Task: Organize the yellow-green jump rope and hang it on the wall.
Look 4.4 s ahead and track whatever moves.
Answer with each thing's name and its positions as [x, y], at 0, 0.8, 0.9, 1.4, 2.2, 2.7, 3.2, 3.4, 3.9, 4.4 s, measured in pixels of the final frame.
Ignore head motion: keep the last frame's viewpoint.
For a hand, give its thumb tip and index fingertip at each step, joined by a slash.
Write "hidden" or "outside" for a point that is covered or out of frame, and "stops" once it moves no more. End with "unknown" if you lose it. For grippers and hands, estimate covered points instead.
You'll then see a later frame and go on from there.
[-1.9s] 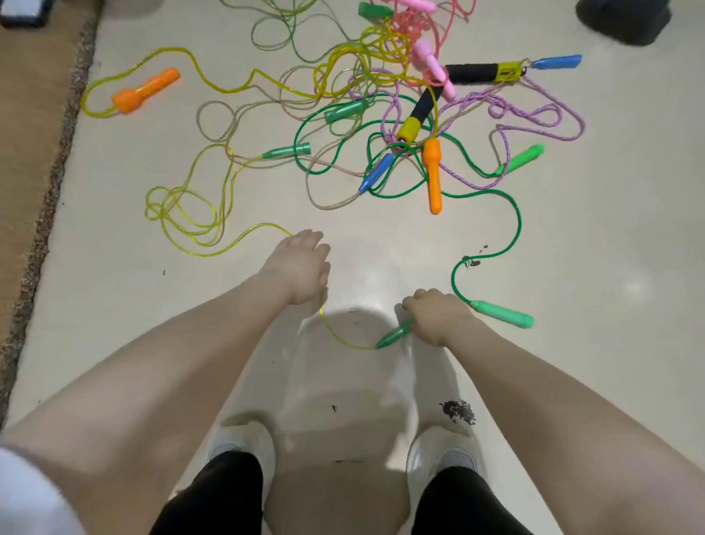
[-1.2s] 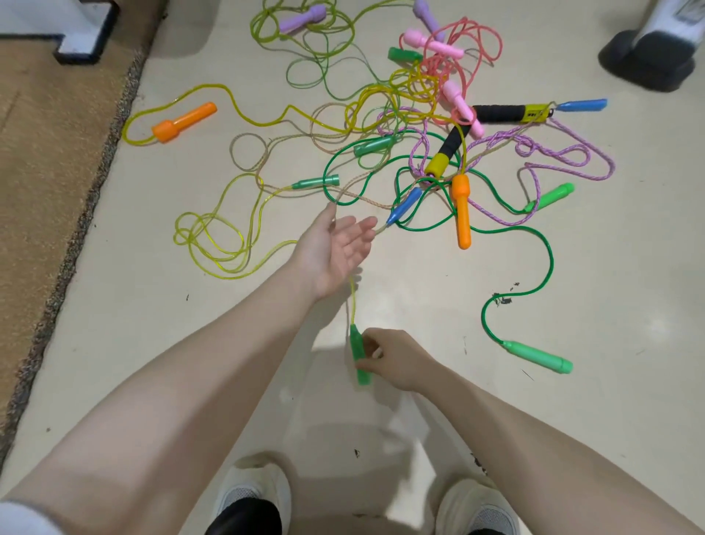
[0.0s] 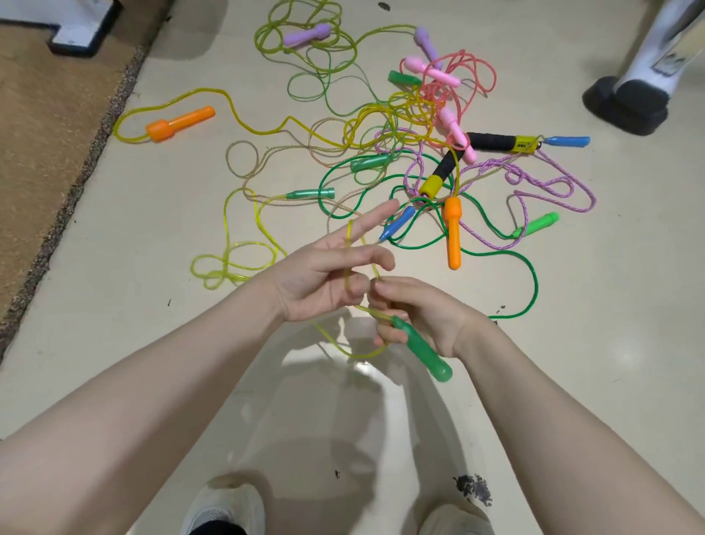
yellow-green jump rope with green handles: [275, 259] [335, 288] [345, 294] [342, 331] [370, 321] [368, 308] [353, 300] [370, 299] [334, 262] [365, 298]
left hand: [379, 258]/[401, 216] [366, 252]/[396, 298] [390, 242]/[420, 321] [327, 263]/[321, 232] [352, 250]/[360, 241] [399, 251]/[437, 263] [361, 263]/[364, 248] [394, 247]/[418, 319] [340, 207]/[354, 202] [393, 231]/[440, 323]
right hand: [361, 296]/[373, 312] [402, 255]/[392, 253] [417, 239]/[414, 238] [361, 396]/[353, 392] [376, 349]/[357, 346] [387, 285]/[390, 315] [378, 342]/[369, 350] [417, 250]/[430, 269] [367, 357]/[368, 353] [425, 216]/[432, 224]

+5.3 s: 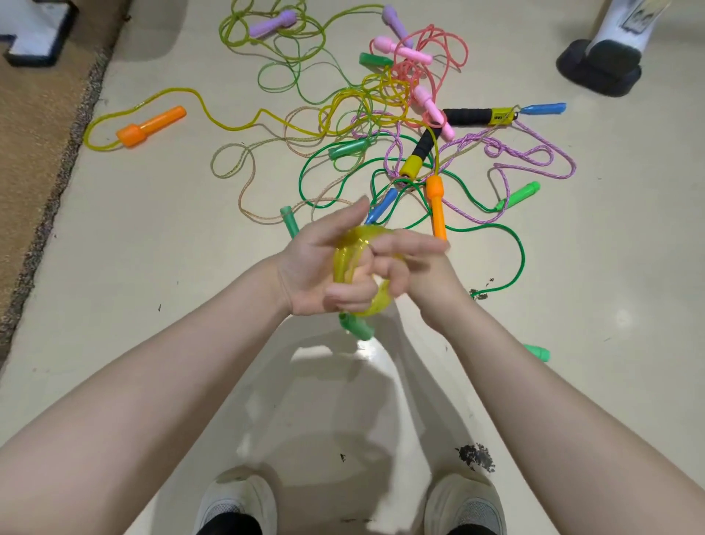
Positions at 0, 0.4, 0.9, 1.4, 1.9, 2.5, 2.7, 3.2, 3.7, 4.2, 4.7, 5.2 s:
yellow-green jump rope with green handles: [355, 265] [303, 284] [361, 265] [336, 272] [342, 264] [356, 295] [371, 288] [368, 294] [391, 271] [372, 266] [383, 280] [372, 272]
left hand: [382, 205]/[442, 254] [312, 227]/[328, 247] [405, 208]/[435, 223] [363, 225]/[378, 279] [365, 221]/[380, 207] [368, 217]/[402, 307] [393, 225]/[411, 303] [379, 214]/[399, 283] [388, 262]/[389, 269] [362, 241]/[371, 255] [373, 253]/[388, 256] [375, 229]/[389, 234]
right hand: [376, 254]/[371, 266] [351, 312]/[339, 315] [382, 259]/[374, 267] [363, 239]/[361, 252] [365, 302]/[353, 314] [393, 222]/[397, 226] [379, 256]/[371, 258] [364, 246]/[383, 273] [397, 237]/[404, 246] [401, 269]/[405, 281] [415, 209]/[410, 216] [381, 251]/[379, 203]

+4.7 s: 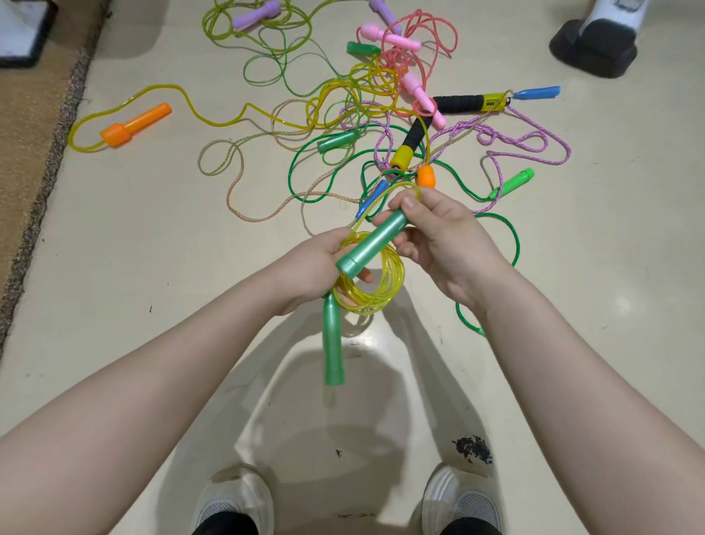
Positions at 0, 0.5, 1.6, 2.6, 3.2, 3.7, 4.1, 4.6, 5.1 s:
left hand: [359, 247]/[375, 249] [359, 222]/[375, 226] unknown
right hand: [398, 200]/[393, 208] [365, 245]/[361, 194] unknown

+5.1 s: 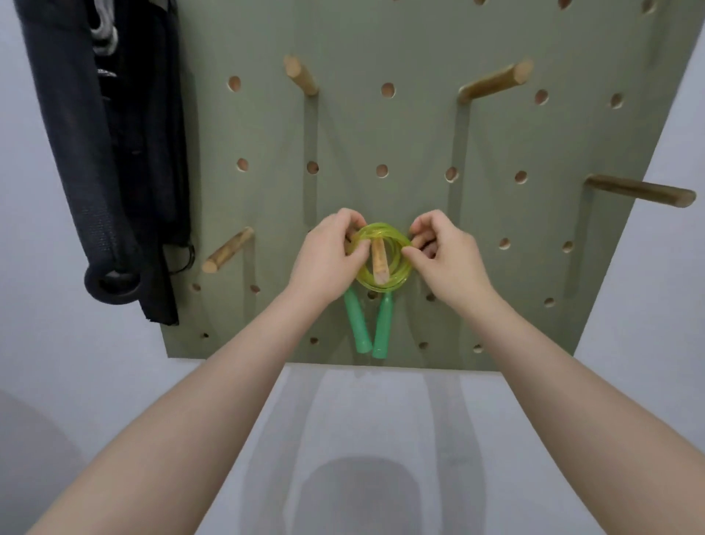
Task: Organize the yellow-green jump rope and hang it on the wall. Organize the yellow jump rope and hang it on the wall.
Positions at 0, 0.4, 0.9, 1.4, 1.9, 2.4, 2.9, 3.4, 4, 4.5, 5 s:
yellow-green jump rope with green handles: [379, 259] [384, 259] [398, 260] hidden hidden hidden hidden hidden hidden hidden hidden
left hand: [367, 241]/[366, 228] [386, 248]/[354, 217] [222, 523]/[209, 479] unknown
right hand: [406, 248]/[410, 234] [407, 272]/[407, 241] [276, 509]/[266, 516] unknown

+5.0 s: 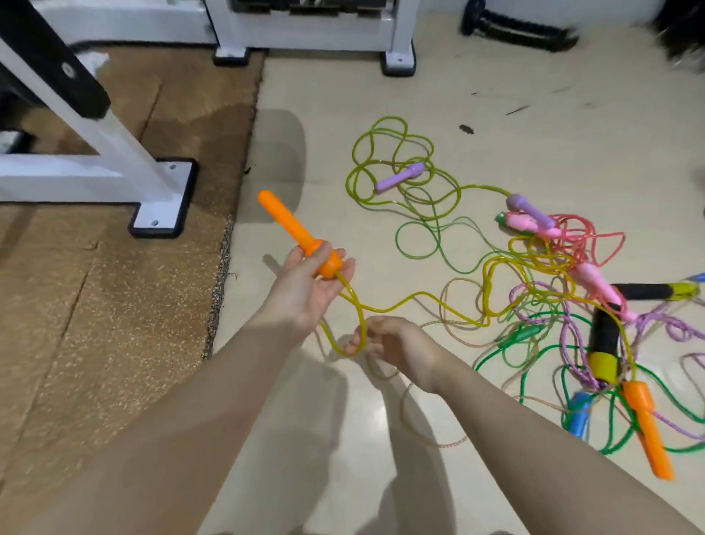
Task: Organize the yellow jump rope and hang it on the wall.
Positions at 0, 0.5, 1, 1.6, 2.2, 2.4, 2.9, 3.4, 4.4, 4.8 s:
yellow jump rope with orange handles: [463, 303] [447, 299] [404, 290] [356, 356] [341, 317] [316, 298] [339, 317] [329, 295] [324, 304] [336, 302]
left hand: [328, 245]/[326, 249] [336, 318]/[357, 291] [344, 330]/[324, 352] [295, 275]/[279, 237] [338, 282]/[387, 281] [316, 245]/[328, 224] [342, 265]/[368, 281] [330, 256]/[356, 230] [323, 269]/[337, 247] [327, 268]/[303, 239]
right hand: [363, 328]/[354, 340] [339, 316]/[337, 329] [384, 273]/[396, 269] [342, 398]/[315, 364] [366, 272]/[371, 285] [339, 319]/[334, 334] [338, 310]/[360, 301] [375, 347]/[369, 347] [350, 377]/[346, 360] [350, 298]/[344, 299]

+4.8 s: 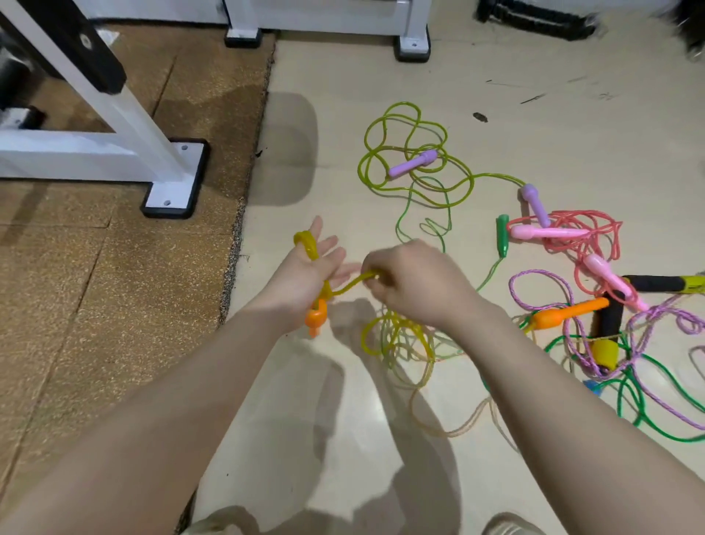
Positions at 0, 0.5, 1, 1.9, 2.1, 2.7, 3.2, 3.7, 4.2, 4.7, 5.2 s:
yellow jump rope with orange handles: [347, 287] [357, 285] [348, 297] [327, 242] [345, 271] [363, 318] [342, 284] [340, 272] [329, 288] [328, 290] [319, 273]
left hand: [344, 249]/[320, 221] [356, 245]/[395, 236] [338, 258]/[321, 222] [274, 232]/[297, 239] [321, 267]/[340, 270] unknown
right hand: [369, 278]/[362, 279] [387, 271]/[399, 292] [350, 331]/[335, 320] [511, 251]/[466, 275] [488, 235]/[460, 250] [380, 210]/[338, 241] [442, 357]/[427, 315] [456, 230]/[442, 233] [483, 227]/[471, 230] [446, 349]/[427, 323] [419, 245]/[429, 263]

